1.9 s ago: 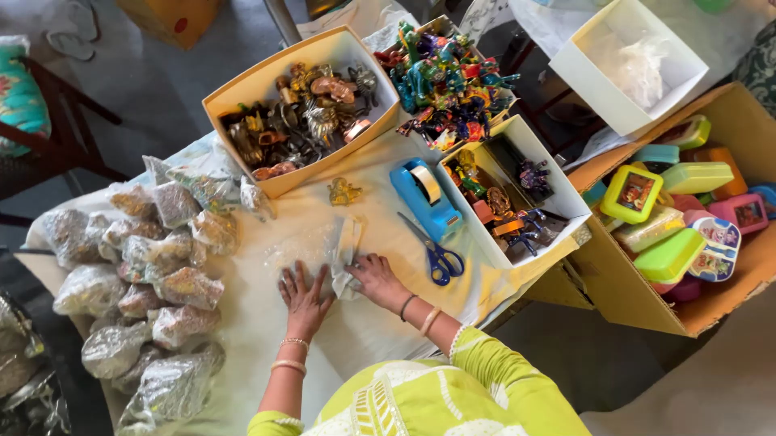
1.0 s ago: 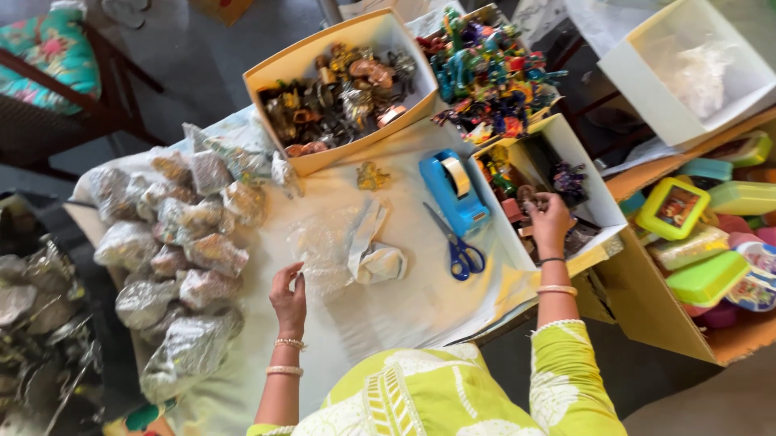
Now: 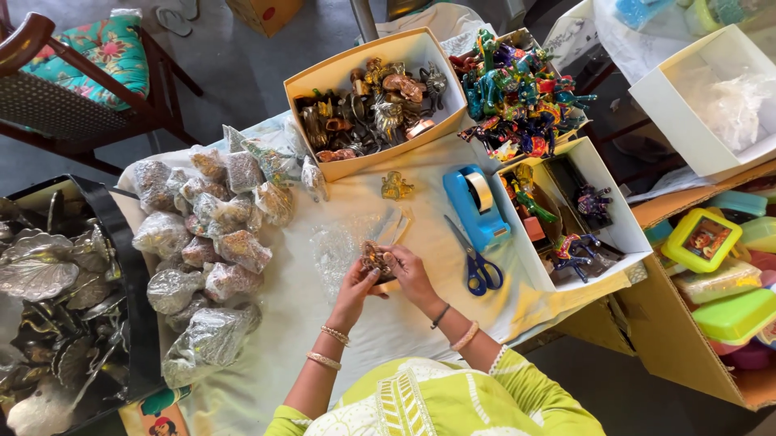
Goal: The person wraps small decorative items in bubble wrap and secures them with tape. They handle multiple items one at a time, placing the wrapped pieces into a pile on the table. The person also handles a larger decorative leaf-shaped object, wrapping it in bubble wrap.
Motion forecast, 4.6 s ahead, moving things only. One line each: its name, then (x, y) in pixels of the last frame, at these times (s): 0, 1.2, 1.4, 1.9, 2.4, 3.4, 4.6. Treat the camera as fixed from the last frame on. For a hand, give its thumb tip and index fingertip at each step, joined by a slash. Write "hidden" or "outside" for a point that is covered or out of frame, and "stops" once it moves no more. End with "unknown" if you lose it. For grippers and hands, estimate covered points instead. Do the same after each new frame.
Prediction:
small gold figurine: (396, 187) (400, 182) (385, 199) (385, 195) (382, 186) (367, 190) (359, 258)
copper figurine on a base: (378, 266) (362, 280) (362, 274) (375, 267) (471, 228) (559, 217) (568, 244)
small white cloth: (393, 236) (393, 236) (393, 236) (393, 236) (393, 236) (393, 236) (357, 239)
left hand: (376, 270)/(380, 258) (369, 286)/(367, 280) (365, 283)/(362, 272) (377, 274)/(378, 264) (390, 218)/(373, 206) (372, 197)/(362, 191) (367, 266)/(359, 249)
right hand: (386, 255)/(381, 248) (401, 192)/(408, 177) (390, 211)/(392, 196) (393, 206)/(399, 183) (480, 218)/(474, 214) (550, 213)/(557, 204) (363, 240)/(360, 232)

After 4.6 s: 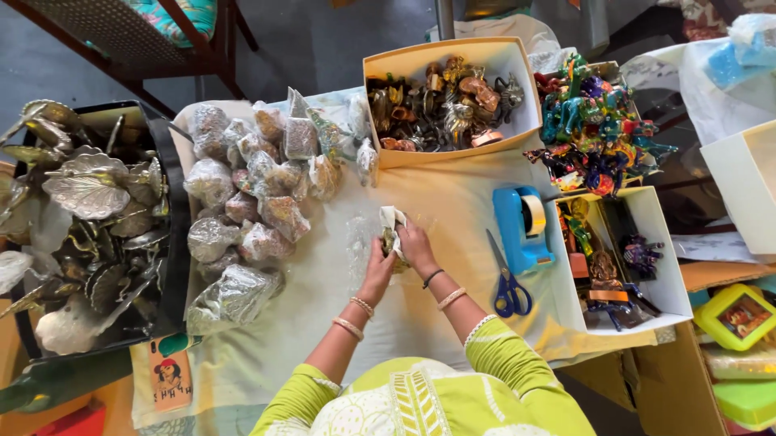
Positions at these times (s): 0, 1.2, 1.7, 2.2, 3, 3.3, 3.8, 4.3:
small gold figurine: (389, 242) (395, 244) (398, 241) (381, 247) (406, 236) (379, 231) (384, 241) (389, 241)
small white cloth: (393, 224) (408, 230) (411, 258) (479, 231) (461, 241) stops
clear bubble wrap sheet: (367, 247) (367, 247) (367, 247) (367, 247) (375, 240) (372, 239) (378, 241) (385, 239)
left hand: (395, 252)/(390, 233) (391, 234)/(390, 235) (402, 239)/(387, 232) (377, 234)/(367, 229) (391, 290)/(392, 272) (384, 288)/(391, 271) (385, 287)/(387, 267) (397, 256)/(396, 231)
right hand: (398, 226)/(395, 217) (411, 230)/(407, 227) (418, 244)/(400, 240) (475, 241)/(490, 220) (403, 249)/(411, 232) (391, 246)/(383, 231) (404, 257)/(392, 237) (418, 221)/(423, 213)

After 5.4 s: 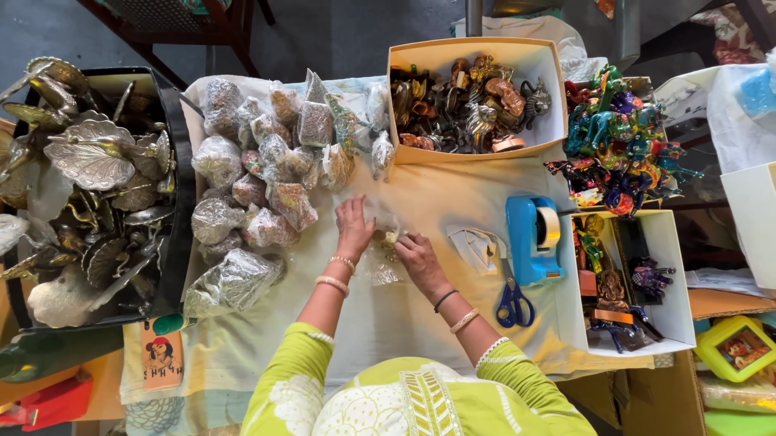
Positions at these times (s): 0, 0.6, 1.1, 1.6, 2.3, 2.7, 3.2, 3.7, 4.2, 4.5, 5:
clear bubble wrap sheet: (384, 245) (396, 242) (389, 246) (393, 243) (389, 247) (386, 249) (400, 242) (397, 242) (404, 237) (396, 241) (372, 242)
left hand: (374, 219)/(368, 196) (389, 236)/(400, 228) (377, 232)/(372, 211) (391, 238)/(392, 234) (379, 256)/(388, 243) (367, 235)/(362, 231) (392, 251)/(398, 242) (377, 239)/(382, 227) (387, 228)/(395, 225) (382, 234)/(389, 230) (379, 242)/(381, 236)
right hand: (397, 254)/(396, 248) (398, 254)/(405, 224) (400, 254)/(399, 239) (402, 253)/(402, 240) (401, 254)/(402, 236) (401, 256)/(402, 238) (402, 256)/(405, 243) (403, 255)/(398, 237) (402, 252)/(403, 228) (403, 254)/(400, 229) (392, 253)/(388, 242)

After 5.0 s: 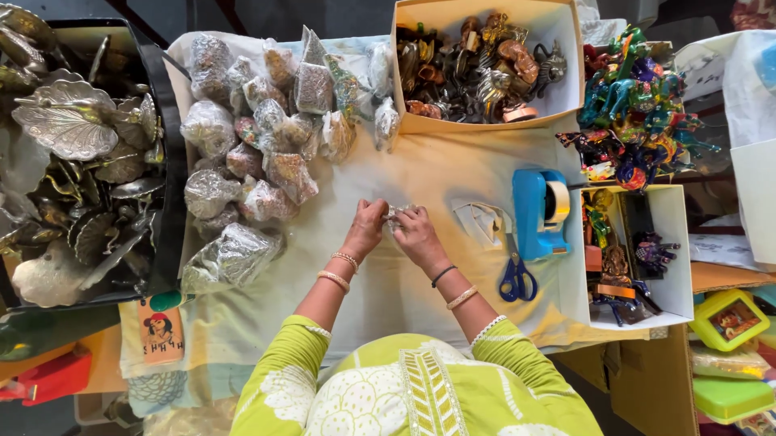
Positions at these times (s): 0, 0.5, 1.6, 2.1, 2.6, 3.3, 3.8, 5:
small gold figurine: (393, 219) (394, 214) (401, 212) (403, 212) (406, 210) (415, 216) stops
clear bubble wrap sheet: (393, 219) (393, 213) (401, 212) (403, 211) (407, 209) (418, 219) stops
left hand: (383, 219)/(385, 212) (384, 222)/(380, 212) (388, 217)/(395, 197) (394, 217)/(396, 209) (395, 214)/(398, 207) (397, 223)/(407, 214) (411, 221)/(403, 217) (407, 232)/(407, 217)
right hand: (397, 230)/(393, 219) (403, 214)/(405, 207) (403, 216)/(404, 209) (407, 211)/(411, 195) (407, 207)/(414, 190) (435, 215)/(439, 200) (432, 212)/(432, 207) (411, 224)/(426, 221)

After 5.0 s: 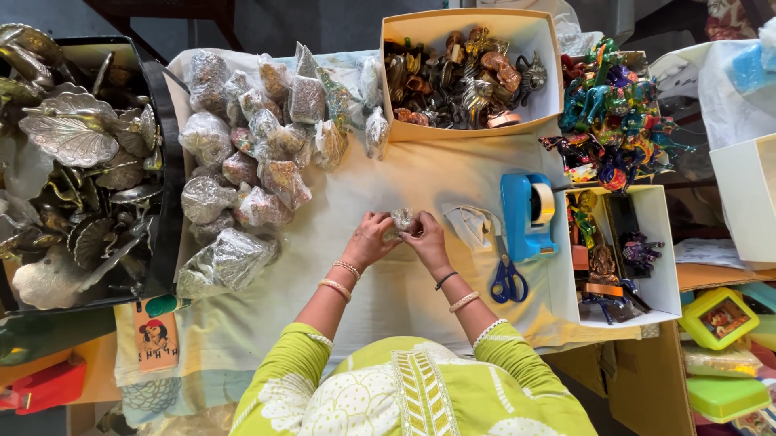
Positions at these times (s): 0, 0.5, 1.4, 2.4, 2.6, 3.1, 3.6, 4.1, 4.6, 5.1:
left hand: (396, 240)/(395, 225) (400, 237)/(393, 227) (397, 238)/(395, 229) (378, 231)/(386, 222) (381, 242)/(388, 227) (398, 249)/(398, 228) stops
right hand: (401, 232)/(415, 228) (415, 243)/(419, 226) (398, 227)/(398, 218) (401, 232)/(403, 227) (406, 232)/(406, 226) (403, 229)/(403, 225) (406, 229)/(406, 224) (429, 212)/(428, 205) (415, 215)/(412, 214) (414, 214)/(415, 209)

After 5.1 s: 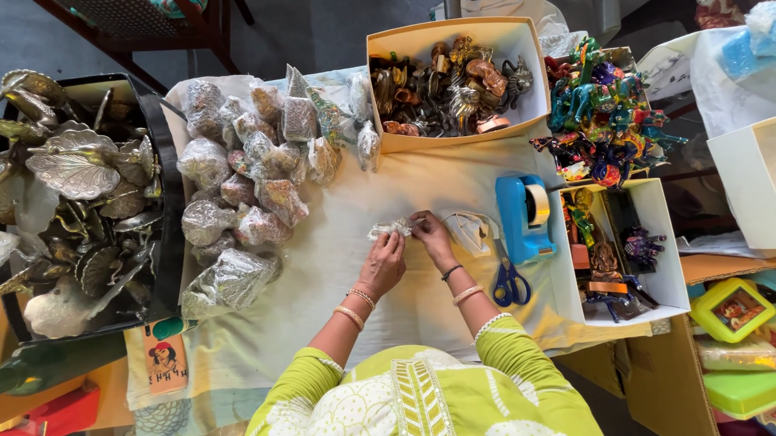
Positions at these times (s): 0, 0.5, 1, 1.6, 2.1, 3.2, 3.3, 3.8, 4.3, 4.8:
strip of clear tape: hidden hidden hidden (544, 241) (550, 262) (411, 237) (406, 233) (403, 232) hidden hidden
left hand: (399, 259)/(401, 235) (397, 257)/(401, 233) (395, 256)/(399, 231) (394, 256)/(400, 231) (394, 256)/(400, 231) (398, 256)/(402, 231) (397, 255)/(402, 233) (398, 254)/(402, 236) (397, 241)/(395, 229) (398, 233)/(396, 228)
right hand: (412, 223)/(413, 218) (408, 227)/(407, 217) (534, 239)/(535, 234) (540, 242)/(544, 242) (547, 257)/(554, 257) (412, 242)/(414, 241) (408, 238)/(411, 236) (405, 236)/(410, 235) (401, 235)/(412, 224) (408, 234)/(409, 229)

